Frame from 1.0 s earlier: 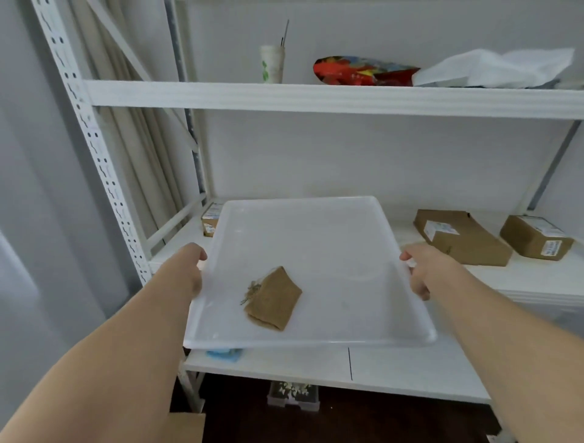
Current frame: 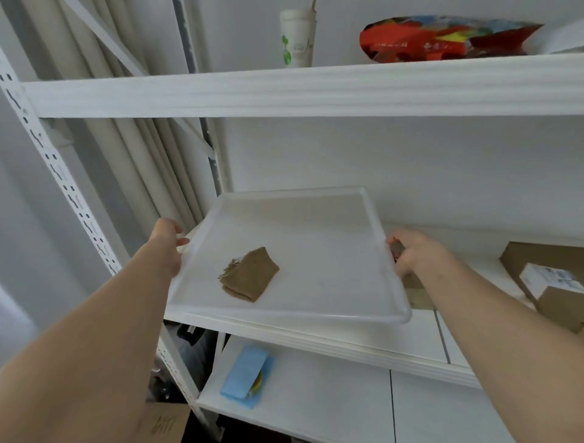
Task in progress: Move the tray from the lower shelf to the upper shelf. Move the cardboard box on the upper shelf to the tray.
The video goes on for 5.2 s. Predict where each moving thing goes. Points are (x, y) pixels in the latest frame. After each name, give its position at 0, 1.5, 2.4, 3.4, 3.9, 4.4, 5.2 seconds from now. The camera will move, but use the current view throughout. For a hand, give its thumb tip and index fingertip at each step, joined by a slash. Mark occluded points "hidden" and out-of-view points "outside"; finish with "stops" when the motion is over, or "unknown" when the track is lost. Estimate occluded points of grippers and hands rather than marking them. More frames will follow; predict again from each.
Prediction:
translucent white plastic tray: (290, 253) (271, 239) (276, 240) stops
brown cloth rag: (249, 275) (244, 259) (264, 238) (472, 282) (509, 284) (557, 273) outside
left hand: (185, 230)/(187, 232) (223, 216)/(215, 218) (266, 217)/(268, 222) (469, 245)/(478, 250) (516, 252)/(522, 261) (576, 246)/(573, 250) outside
right hand: (393, 254)/(396, 251) (347, 219)/(352, 223) (345, 219)/(343, 218) (490, 264)/(484, 276) (549, 266)/(539, 269) outside/(563, 252) outside

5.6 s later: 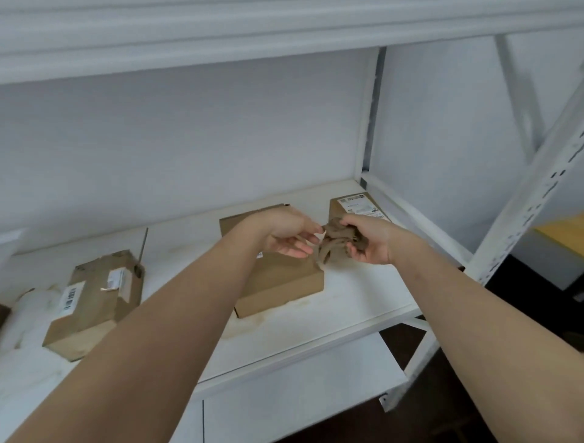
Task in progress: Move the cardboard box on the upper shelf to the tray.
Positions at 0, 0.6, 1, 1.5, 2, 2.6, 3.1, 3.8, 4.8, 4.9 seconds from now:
brown cloth rag: (339, 237) (383, 277) (384, 283) stops
small cardboard box with white labels: (357, 210) (357, 210) (357, 210) (357, 210) (357, 210) (360, 226) (361, 225) (336, 199) (310, 197) (311, 196)
left hand: (316, 230)/(322, 233) (326, 233)/(331, 237) (312, 225)/(315, 229) (267, 215)/(271, 218) (281, 206)/(286, 207) (339, 203)/(333, 217) (350, 204)/(350, 220) (326, 182)/(326, 196) (287, 191)/(289, 197) (288, 191)/(289, 194)
right hand: (335, 225)/(337, 229) (384, 256)/(383, 255) (373, 228)/(374, 225) (341, 221)/(347, 215) (361, 206)/(358, 210) (373, 206)/(370, 209) (371, 208)/(369, 210) (360, 169)/(354, 179) (338, 163)/(327, 172) (339, 163)/(328, 171)

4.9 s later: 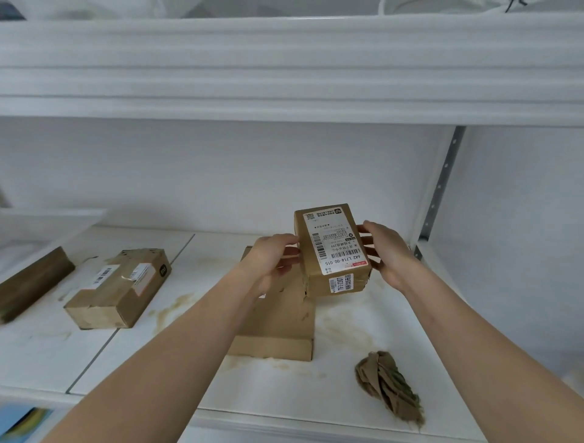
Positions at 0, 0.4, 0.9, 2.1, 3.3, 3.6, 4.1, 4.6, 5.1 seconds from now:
small cardboard box with white labels: (332, 250) (334, 247) (333, 248) (324, 249) (305, 235) (310, 230) (315, 230) (314, 227) (316, 241)
left hand: (296, 240)/(301, 244) (301, 241)/(308, 240) (303, 232)/(309, 238) (289, 245)/(298, 251) (252, 225)/(287, 244) (261, 228)/(288, 248) (262, 233)/(282, 254) (260, 227)/(282, 242) (279, 208)/(281, 232)
right hand: (365, 225)/(351, 231) (370, 222)/(354, 226) (373, 221)/(357, 225) (348, 238)/(366, 227) (351, 236)/(343, 213) (349, 229)/(342, 209) (354, 216)/(349, 213) (343, 243)/(351, 215) (345, 224)/(353, 235)

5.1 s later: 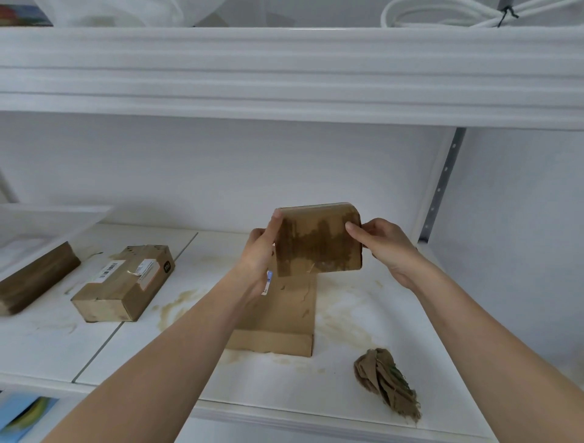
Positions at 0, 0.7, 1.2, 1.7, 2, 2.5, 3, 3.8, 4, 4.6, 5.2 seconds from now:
small cardboard box with white labels: (318, 239) (280, 237) (200, 247) (147, 251) (140, 247) (145, 212) (95, 218) (41, 219) (41, 221) (57, 226) (56, 225)
left hand: (283, 205)/(284, 230) (247, 217)/(249, 233) (141, 213)/(153, 236) (74, 216)/(92, 236) (76, 210)/(90, 227) (76, 211)/(85, 234) (27, 206)/(52, 220) outside outside outside/(11, 213) outside
right hand: (345, 223)/(354, 234) (283, 218)/(315, 205) (188, 222)/(215, 232) (128, 217)/(120, 234) (77, 216)/(103, 226) (131, 194)/(115, 210) (79, 210)/(77, 202) (30, 216)/(19, 212) (29, 206)/(14, 216) (25, 212)/(44, 218) (43, 213)/(49, 211)

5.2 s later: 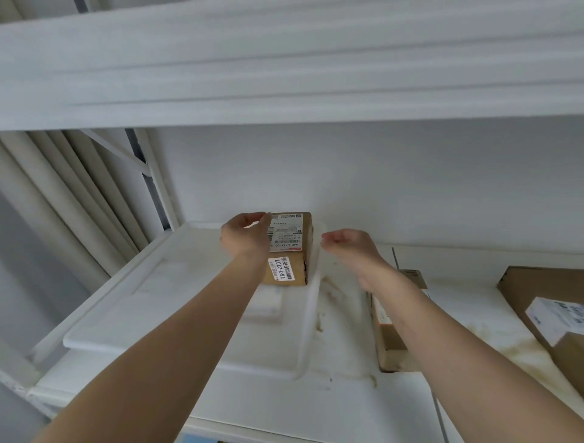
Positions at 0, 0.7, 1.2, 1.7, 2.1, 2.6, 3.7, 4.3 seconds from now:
large flat cardboard box: (547, 318) (547, 318) (547, 318) (547, 318) (555, 341) (564, 324) (559, 283) (548, 272)
left hand: (269, 215)/(268, 217) (451, 234)/(473, 238) (576, 270)/outside outside outside/(582, 325) outside outside outside
right hand: (323, 240)/(321, 236) (524, 235)/(507, 236) outside outside outside outside outside outside

